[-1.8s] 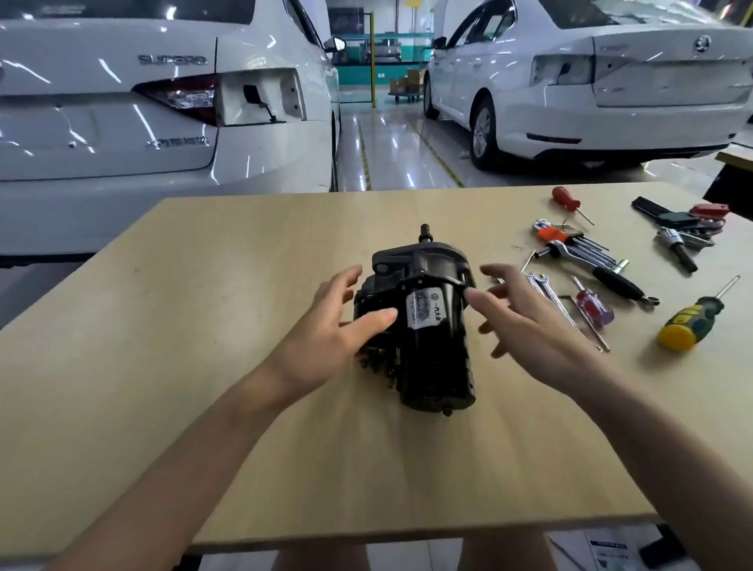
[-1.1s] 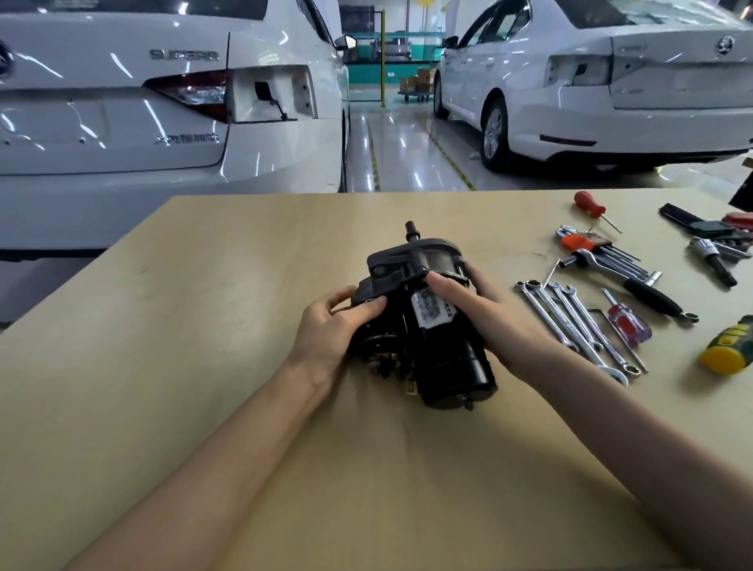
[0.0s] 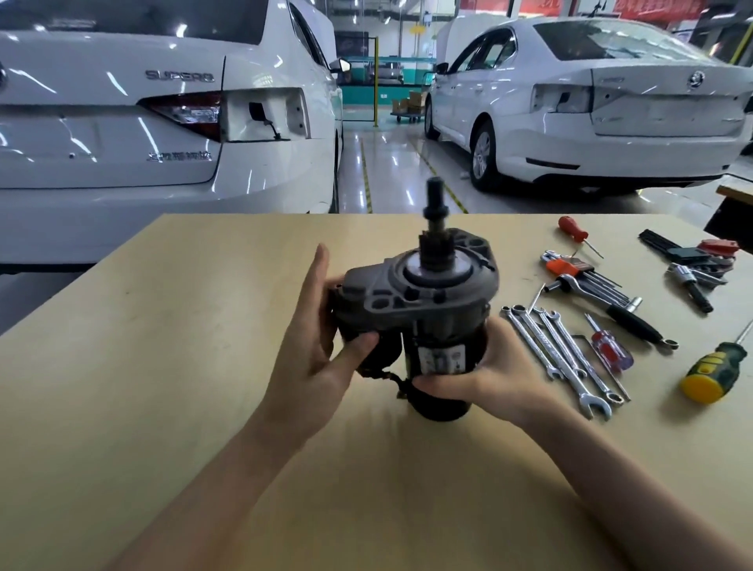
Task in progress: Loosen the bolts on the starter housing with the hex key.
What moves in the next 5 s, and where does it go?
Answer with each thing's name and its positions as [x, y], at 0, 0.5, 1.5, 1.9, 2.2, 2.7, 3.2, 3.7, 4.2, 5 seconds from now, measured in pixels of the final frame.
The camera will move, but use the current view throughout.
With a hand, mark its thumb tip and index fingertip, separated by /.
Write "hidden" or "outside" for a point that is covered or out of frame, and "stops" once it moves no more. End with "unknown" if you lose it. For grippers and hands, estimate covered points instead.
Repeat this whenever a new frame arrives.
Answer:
black starter motor: [421, 312] [421, 312] [418, 300] [407, 280] [407, 289] [399, 291] [405, 307] [391, 325] [404, 332] [405, 333]
left hand: [376, 335]/[327, 251] [412, 380]/[369, 260] [446, 338]/[370, 265] [458, 326]/[384, 268] [333, 274]/[366, 285] [327, 309]/[341, 309] [366, 353]/[361, 333] [352, 375]/[360, 345] [362, 384]/[372, 350] [358, 381]/[367, 347]
right hand: [421, 383]/[422, 336] [415, 375]/[421, 324] [457, 312]/[444, 293] [440, 295]/[428, 260] [449, 262]/[433, 240] [428, 238]/[409, 225] [425, 252]/[409, 257] [413, 280]/[397, 282] [436, 292]/[413, 289] [547, 318]/[531, 315]

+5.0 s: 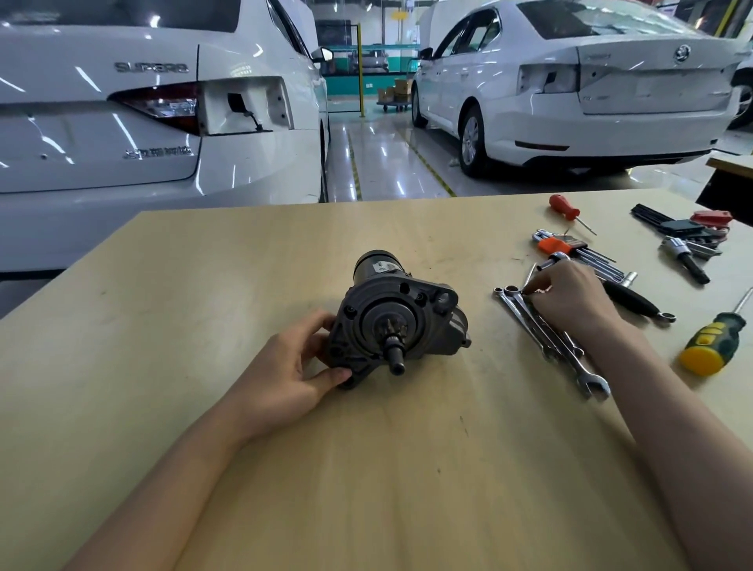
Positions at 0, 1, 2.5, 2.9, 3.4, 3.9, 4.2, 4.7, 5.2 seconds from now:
black starter motor: [393, 319] [395, 318] [381, 317] [354, 314] stops
silver L-shaped hex key: [529, 277] [469, 217] [463, 289] [432, 295] [431, 295] [426, 308] [436, 295] [438, 274] [415, 237]
left hand: [346, 372]/[354, 336] [363, 288]/[370, 257] [393, 281]/[396, 272] [377, 286]/[379, 276] [397, 306]/[382, 276] [392, 298]/[383, 270] [390, 297]/[382, 271] [385, 289]/[381, 268] [348, 247]/[384, 268]
right hand: [541, 298]/[524, 295] [480, 237]/[476, 241] [492, 257]/[472, 278] [460, 271]/[439, 290] [461, 279]/[439, 295] [441, 305]/[422, 312] [425, 301]/[424, 299] [414, 278]/[423, 270] [396, 252]/[406, 245]

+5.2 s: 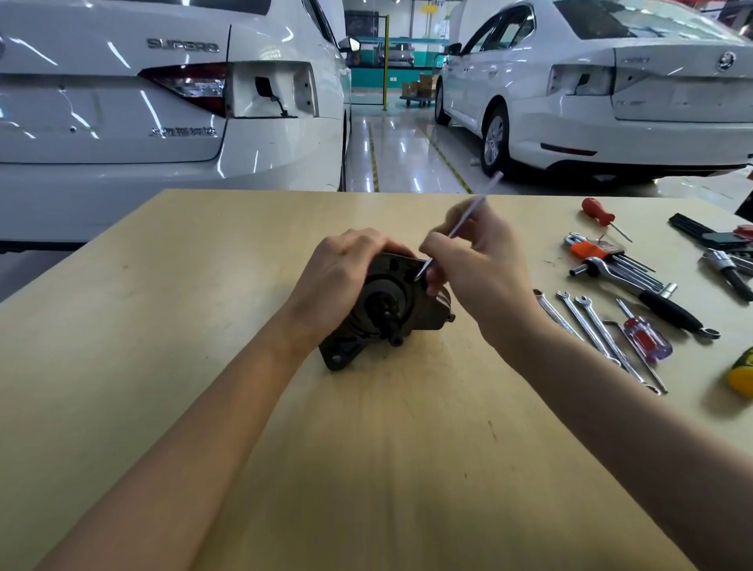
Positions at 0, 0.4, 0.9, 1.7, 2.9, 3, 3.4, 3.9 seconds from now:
black starter motor: [386, 301] [360, 307] [379, 299] [377, 298] [362, 297] [376, 295] stops
silver L-shaped hex key: [458, 226] [337, 266] [484, 247] [469, 280] [334, 268] [423, 201] [468, 267] [468, 275]
left hand: [382, 234]/[417, 258] [303, 209]/[375, 222] [353, 242]/[385, 249] [355, 249]/[382, 252] [298, 253]/[325, 266] [322, 258]/[336, 284] [357, 249]/[391, 277] [351, 251]/[389, 276]
right hand: [431, 242]/[445, 235] [372, 274]/[342, 260] [467, 247]/[473, 253] [447, 273]/[449, 278] [374, 265]/[358, 252] [416, 228]/[414, 215] [458, 262]/[471, 260] [451, 270]/[467, 266]

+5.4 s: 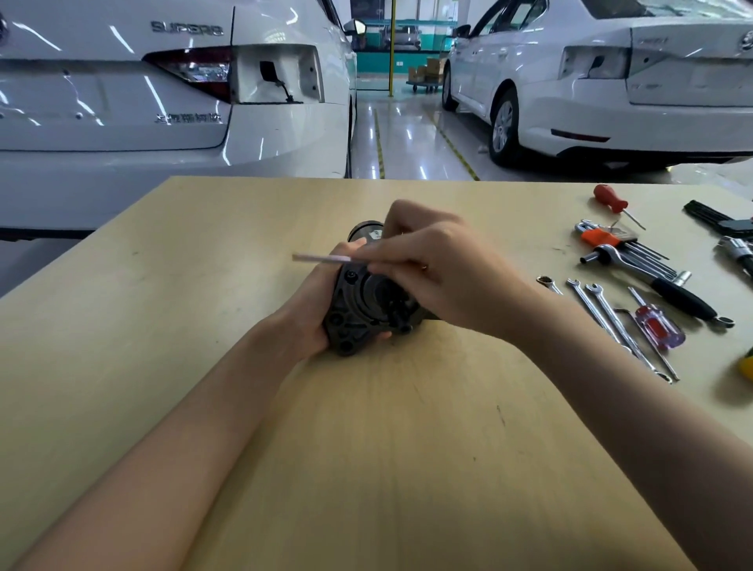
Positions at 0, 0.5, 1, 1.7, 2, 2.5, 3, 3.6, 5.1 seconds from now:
silver L-shaped hex key: [346, 259] [467, 202] [483, 252] [484, 254] [454, 215] [346, 248] [473, 268] [482, 267] [482, 266]
right hand: [379, 254]/[351, 244] [469, 217]/[459, 224] [476, 251]/[482, 250] [472, 252]/[476, 253] [446, 222]/[442, 203] [386, 241]/[363, 234] [473, 265]/[476, 259] [474, 267]/[484, 253] [516, 252]/[509, 256]

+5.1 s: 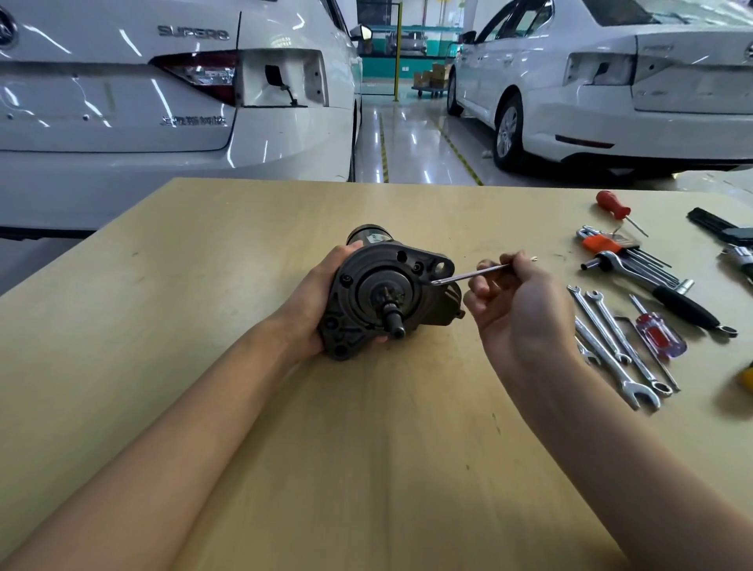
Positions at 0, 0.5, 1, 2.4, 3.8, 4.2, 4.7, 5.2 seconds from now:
black starter motor: [385, 290] [383, 291] [385, 290] [386, 291] [386, 289] [386, 288] [385, 289] [354, 320]
silver L-shaped hex key: [479, 272] [476, 275] [450, 214] [479, 269] [482, 262] [488, 258] [480, 246] [336, 287]
left hand: [362, 241]/[401, 273] [361, 245]/[398, 274] [362, 245]/[397, 269] [363, 242]/[400, 273] [363, 240]/[400, 268] [365, 241]/[401, 272] [363, 240]/[400, 272] [364, 264]/[383, 281]
right hand: [514, 258]/[506, 261] [515, 261]/[500, 265] [444, 175]/[430, 168] [510, 249]/[506, 260] [517, 232]/[512, 246] [518, 233]/[515, 245] [510, 217]/[507, 231] [330, 272]/[314, 274]

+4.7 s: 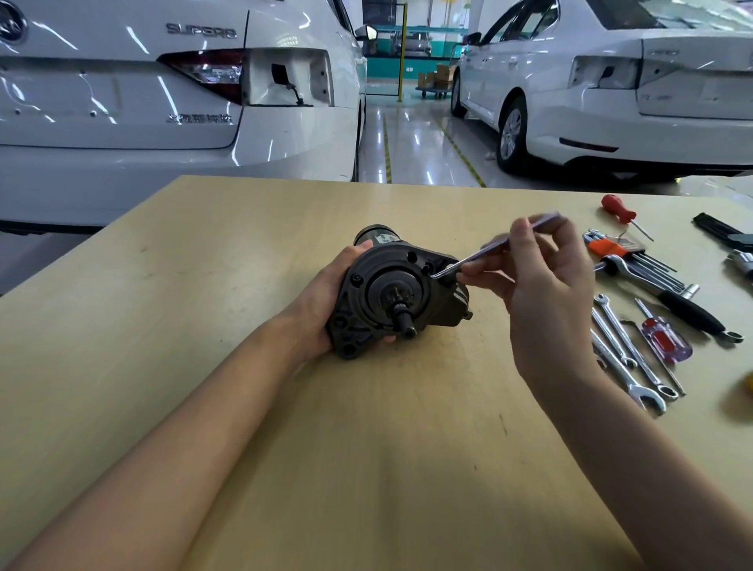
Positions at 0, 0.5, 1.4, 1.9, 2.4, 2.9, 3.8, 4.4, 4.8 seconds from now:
black starter motor: [394, 290] [362, 320] [395, 290] [395, 290] [368, 304] [395, 290] [394, 290] [372, 301] [394, 290]
silver L-shaped hex key: [491, 248] [347, 287] [494, 266] [495, 257] [352, 276] [497, 265] [495, 269] [354, 252] [486, 229]
left hand: [373, 241]/[409, 273] [374, 265]/[392, 282] [374, 242]/[410, 274] [375, 242]/[410, 272] [372, 251]/[398, 281] [374, 243]/[409, 273] [372, 242]/[411, 273] [370, 246]/[403, 280] [373, 244]/[406, 272]
right hand: [521, 221]/[518, 234] [342, 272]/[326, 273] [523, 244]/[516, 257] [521, 229]/[518, 242] [360, 278]/[335, 276] [509, 252]/[507, 253] [505, 253]/[506, 260] [379, 255]/[343, 234] [470, 231]/[480, 228]

